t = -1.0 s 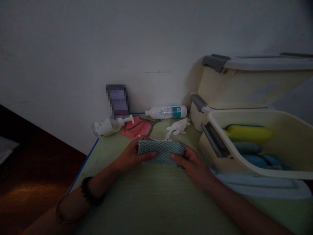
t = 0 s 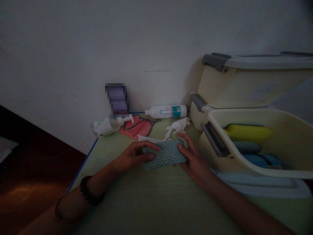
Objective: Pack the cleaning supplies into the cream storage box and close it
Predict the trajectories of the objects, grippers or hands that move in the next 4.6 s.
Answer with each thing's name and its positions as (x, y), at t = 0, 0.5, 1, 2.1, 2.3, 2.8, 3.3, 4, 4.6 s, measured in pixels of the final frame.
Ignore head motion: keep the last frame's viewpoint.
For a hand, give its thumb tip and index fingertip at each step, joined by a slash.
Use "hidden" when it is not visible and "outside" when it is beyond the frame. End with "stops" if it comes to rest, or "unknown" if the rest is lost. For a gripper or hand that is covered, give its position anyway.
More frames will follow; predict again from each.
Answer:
green patterned cleaning cloth: (164, 153) (162, 148) (163, 149) (195, 113) (188, 121) (194, 116) (202, 115) (210, 125) (211, 125)
left hand: (155, 158)/(158, 152) (152, 148)/(154, 149) (157, 159)/(157, 144) (174, 118)/(177, 117) (177, 122)/(175, 119) (189, 110)/(191, 104) (199, 110)/(198, 107) (204, 118)/(208, 115) (202, 116)/(205, 114)
right hand: (177, 144)/(177, 134) (176, 147)/(171, 140) (168, 157)/(168, 138) (229, 102)/(214, 80) (214, 111)/(199, 103) (208, 109)/(197, 106) (214, 108)/(205, 110) (217, 114)/(206, 120) (217, 112)/(201, 114)

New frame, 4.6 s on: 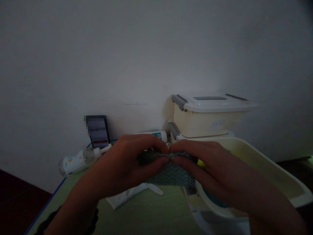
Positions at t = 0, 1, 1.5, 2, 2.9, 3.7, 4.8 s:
green patterned cleaning cloth: (169, 172) (178, 160) (175, 151) (175, 146) (174, 148) (173, 145) (175, 149)
left hand: (164, 161)/(166, 159) (155, 153)/(158, 147) (159, 158)/(154, 150) (155, 159)/(164, 121) (157, 166)/(165, 131) (156, 159)/(163, 134) (152, 158)/(160, 150)
right hand: (173, 160)/(161, 159) (190, 158)/(186, 149) (184, 158)/(182, 143) (192, 144)/(179, 129) (184, 164)/(179, 126) (183, 161)/(183, 118) (192, 155)/(181, 138)

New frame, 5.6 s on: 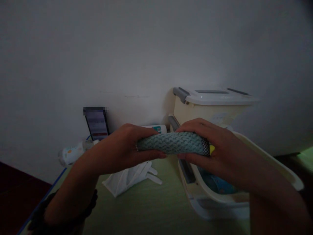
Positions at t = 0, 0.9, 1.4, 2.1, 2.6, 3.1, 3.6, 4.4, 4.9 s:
green patterned cleaning cloth: (174, 143) (174, 145) (173, 147) (172, 145) (172, 149) (177, 137) (182, 143) (191, 146) (197, 149)
left hand: (164, 156)/(157, 150) (165, 154)/(168, 139) (163, 151)/(166, 142) (164, 151)/(166, 138) (164, 154)/(167, 143) (163, 155)/(169, 124) (168, 148)/(176, 131) (178, 152)/(178, 144) (185, 158)/(188, 150)
right hand: (182, 152)/(177, 135) (179, 153)/(175, 149) (177, 158)/(175, 152) (179, 158)/(173, 141) (177, 156)/(179, 163) (186, 148)/(183, 123) (191, 154)/(186, 139) (196, 151)/(189, 151) (208, 152)/(194, 153)

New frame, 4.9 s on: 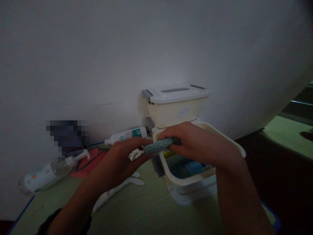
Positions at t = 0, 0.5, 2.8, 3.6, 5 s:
green patterned cleaning cloth: (162, 145) (172, 144) (184, 156) (186, 155) (186, 155)
left hand: (152, 156)/(156, 148) (159, 162)/(163, 150) (161, 165)/(167, 157) (160, 165)/(167, 156) (108, 177)/(111, 167)
right hand: (171, 145)/(160, 149) (180, 143)/(171, 144) (192, 152)/(177, 156) (197, 149)/(187, 146) (130, 187)/(123, 185)

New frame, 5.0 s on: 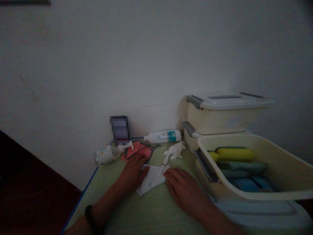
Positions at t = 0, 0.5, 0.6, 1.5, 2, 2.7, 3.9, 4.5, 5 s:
white disposable glove: (153, 178) (157, 175) (157, 175) (159, 172) (156, 172) (153, 163) (158, 160) (153, 166) (153, 166)
left hand: (147, 167)/(149, 160) (147, 167)/(152, 163) (148, 166)/(151, 165) (147, 161)/(148, 159) (147, 162)/(148, 160) (142, 161)/(147, 162) (149, 165)/(152, 158) (193, 153)/(194, 144) (206, 170)/(198, 153)
right hand: (169, 181)/(162, 178) (171, 182)/(165, 170) (171, 181)/(166, 168) (175, 177)/(170, 174) (174, 179)/(168, 173) (173, 180)/(170, 164) (173, 180)/(169, 165) (253, 143)/(242, 137) unknown

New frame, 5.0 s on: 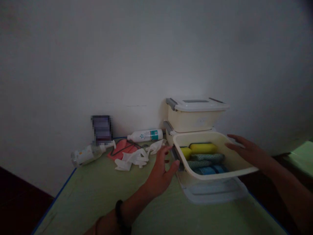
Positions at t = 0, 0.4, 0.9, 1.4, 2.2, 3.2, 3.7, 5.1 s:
cream storage box: (210, 161) (210, 159) (196, 170) (130, 194) (141, 188) (156, 184) (153, 196) (153, 196)
white box lid with gray handle: (215, 192) (215, 192) (215, 192) (215, 192) (215, 192) (217, 174) (157, 155) (159, 151)
left hand: (177, 162)/(173, 148) (181, 164)/(174, 150) (142, 143)/(143, 138) (78, 170)/(105, 151) (123, 155)/(127, 154) (134, 146)/(137, 150) (136, 131)/(138, 124) (118, 125)/(121, 120)

